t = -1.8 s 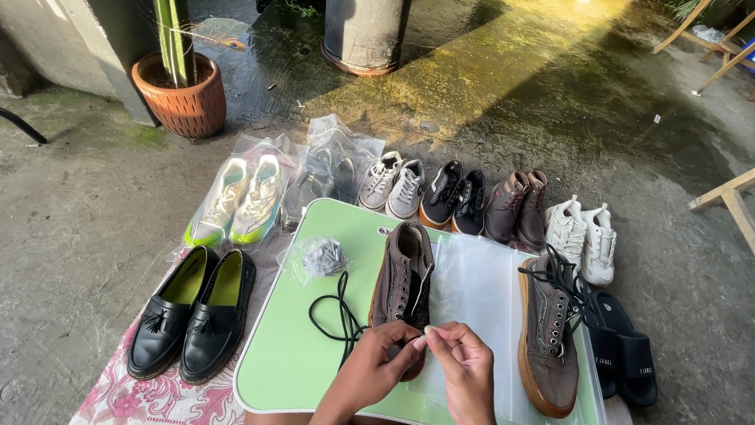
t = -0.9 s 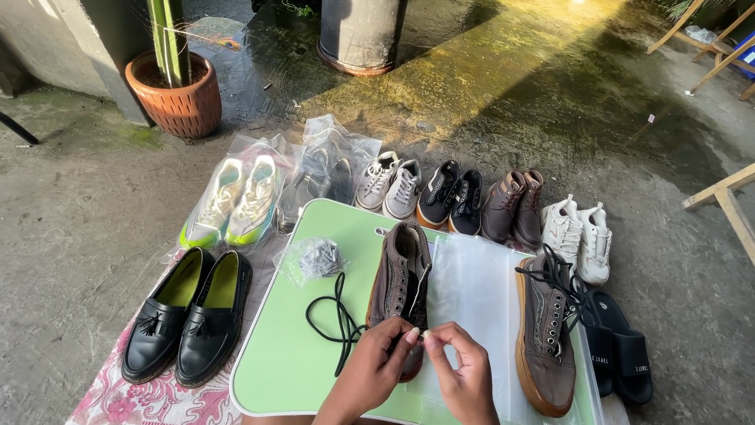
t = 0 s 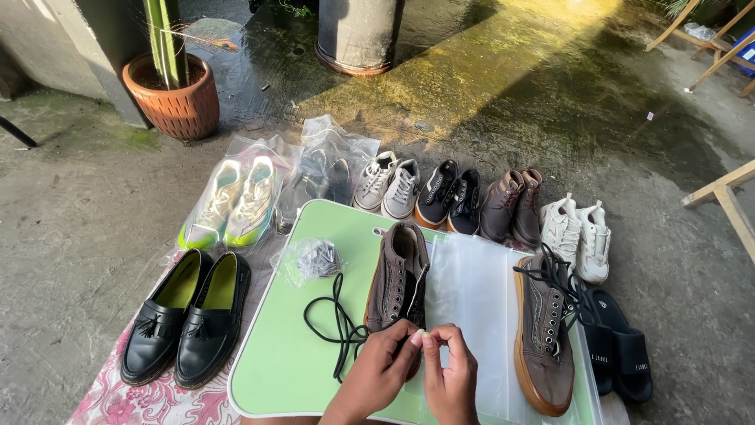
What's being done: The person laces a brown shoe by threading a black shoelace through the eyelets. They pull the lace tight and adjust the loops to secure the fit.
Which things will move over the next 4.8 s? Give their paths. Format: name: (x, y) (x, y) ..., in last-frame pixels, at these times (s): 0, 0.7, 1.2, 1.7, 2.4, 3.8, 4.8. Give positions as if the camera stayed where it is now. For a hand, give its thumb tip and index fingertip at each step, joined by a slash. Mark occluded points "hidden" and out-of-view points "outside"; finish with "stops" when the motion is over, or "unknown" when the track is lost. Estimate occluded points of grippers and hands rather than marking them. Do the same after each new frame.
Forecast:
black shoelace: (342, 327) (341, 327) (341, 329) (346, 332) (356, 328) (353, 328) (443, 326)
left hand: (422, 333)/(415, 354) (422, 335)/(418, 356) (420, 335)/(409, 360) (412, 334)/(398, 356) (405, 333)/(390, 353) (417, 343)/(409, 361) (420, 340)/(410, 356)
right hand: (429, 337)/(429, 344) (433, 336)/(431, 343) (426, 337)/(415, 340) (468, 324)/(460, 328) (486, 325)/(477, 329) (432, 336)/(428, 347) (461, 330)/(456, 309)

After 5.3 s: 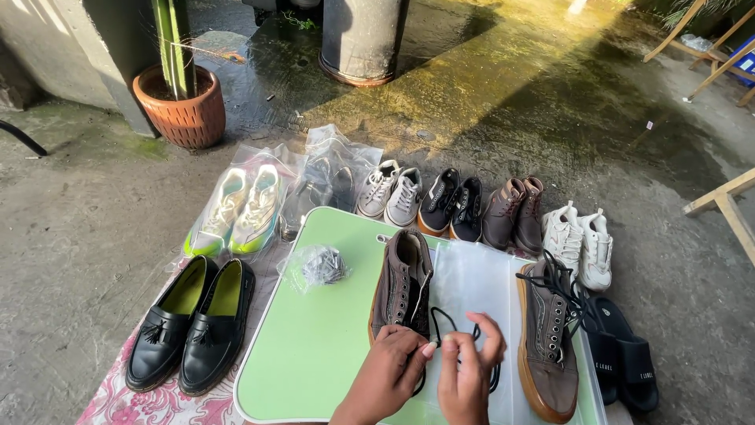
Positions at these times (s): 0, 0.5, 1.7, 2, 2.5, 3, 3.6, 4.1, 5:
black shoelace: (448, 333) (441, 315) (442, 296) (441, 300) (438, 298) (440, 296) stops
left hand: (431, 348)/(423, 361) (433, 314)/(427, 326) (427, 296)/(420, 304) (427, 297)/(421, 306) (426, 297)/(422, 306) (427, 297)/(423, 307) (427, 297)/(423, 304) (429, 298)/(423, 303) (427, 293)/(427, 293)
right hand: (451, 342)/(443, 344) (446, 313)/(434, 316) (453, 287)/(450, 295) (439, 292)/(439, 299) (441, 290)/(444, 303) (439, 291)/(438, 295) (443, 292)/(443, 291) (441, 290)/(443, 287) (428, 302)/(429, 297)

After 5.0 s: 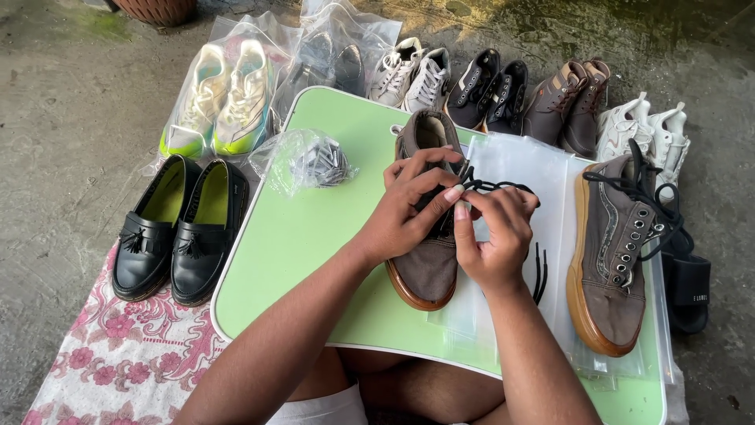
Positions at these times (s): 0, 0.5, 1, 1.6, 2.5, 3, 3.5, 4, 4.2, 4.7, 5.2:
black shoelace: (484, 189) (486, 190) (488, 211) (480, 210) (470, 185) (473, 182) (472, 183) (471, 178) (465, 177) (478, 172) (475, 168)
brown sneaker with gum sole: (426, 209) (427, 209) (428, 203) (422, 183) (418, 183) (421, 185) stops
left hand: (461, 191)/(460, 192) (447, 181)/(449, 183) (452, 178)/(453, 177) (442, 158)/(445, 155) (446, 176)/(448, 154) (449, 195)/(451, 188) (457, 191)/(452, 187) (450, 175)/(437, 181) (453, 180)/(455, 147) (440, 164)/(438, 139) (435, 162)/(426, 175)
right hand: (459, 205)/(462, 198) (465, 206)/(459, 201) (452, 201)/(449, 199) (455, 221)/(446, 185) (443, 193)/(439, 196) (454, 179)/(450, 177) (479, 172)/(467, 172) (502, 166)/(488, 162) (468, 177)/(458, 171) (493, 169)/(478, 159) (494, 171)/(480, 161)

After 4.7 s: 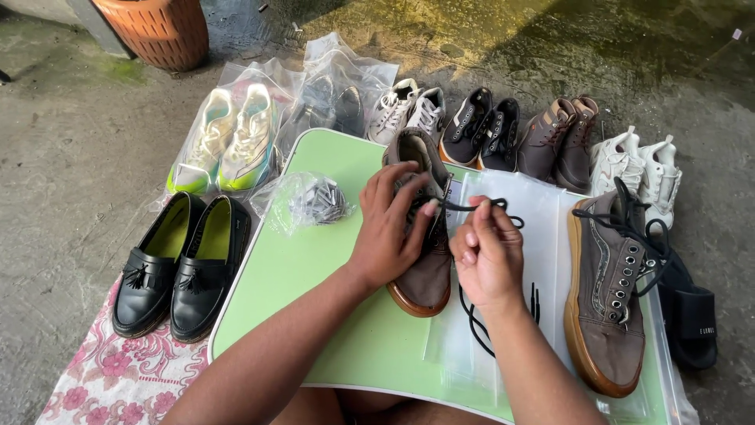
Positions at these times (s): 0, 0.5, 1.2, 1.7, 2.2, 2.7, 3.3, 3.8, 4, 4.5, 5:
left hand: (432, 204)/(430, 180) (427, 201)/(420, 213) (419, 195)/(412, 202) (451, 222)/(446, 219) (441, 211)/(438, 170) (447, 223)/(449, 208) (429, 200)/(417, 174) (432, 208)/(421, 213) (428, 206)/(418, 188) (432, 206)/(415, 182) (436, 210)/(422, 225)
right hand: (484, 208)/(469, 198) (485, 209)/(471, 200) (492, 207)/(482, 194) (460, 216)/(449, 203) (476, 214)/(468, 198) (465, 216)/(458, 210) (500, 205)/(484, 193) (496, 208)/(482, 196) (483, 214)/(469, 200) (495, 209)/(481, 197) (511, 203)/(499, 190)

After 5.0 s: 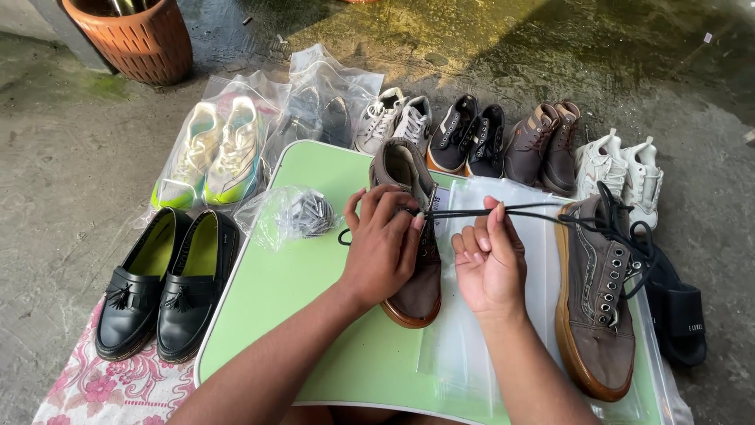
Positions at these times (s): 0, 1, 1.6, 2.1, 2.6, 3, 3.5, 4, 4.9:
black shoelace: (458, 214) (437, 232) (435, 251) (406, 256) (451, 231) (431, 235) (466, 236) (418, 232) (447, 219)
left hand: (423, 220)/(410, 236) (448, 254)/(438, 253) (395, 205)/(395, 205) (407, 221)/(390, 231) (400, 228)/(392, 226) (389, 215)/(386, 219) (396, 208)/(381, 230) (387, 179)/(384, 211) (402, 233)/(405, 226)
right hand: (498, 210)/(486, 197) (445, 228)/(437, 216) (489, 213)/(477, 200) (402, 267)/(404, 246) (529, 218)/(565, 212) (408, 247)/(413, 240) (571, 237)/(567, 236) (407, 265)/(414, 242) (497, 227)/(492, 227)

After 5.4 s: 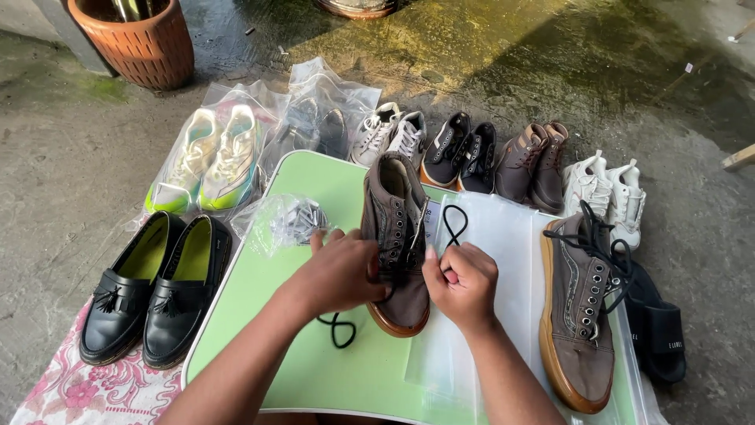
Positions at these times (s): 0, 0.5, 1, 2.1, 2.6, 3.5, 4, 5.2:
black shoelace: (413, 269) (415, 255) (395, 259) (392, 252) (396, 249) (395, 250) (398, 249) (424, 244)
left hand: (388, 293)/(371, 280) (385, 251)/(410, 231) (398, 243)/(394, 234) (401, 241)/(395, 235) (395, 241)/(390, 237) (391, 245)/(389, 242) (394, 239)/(392, 235) (417, 250)/(405, 256)
right hand: (429, 247)/(453, 286) (482, 246)/(472, 270) (409, 258)/(409, 256) (404, 258)/(402, 263) (396, 250)/(402, 256) (393, 260)/(393, 246) (408, 251)/(411, 254) (477, 241)/(474, 244)

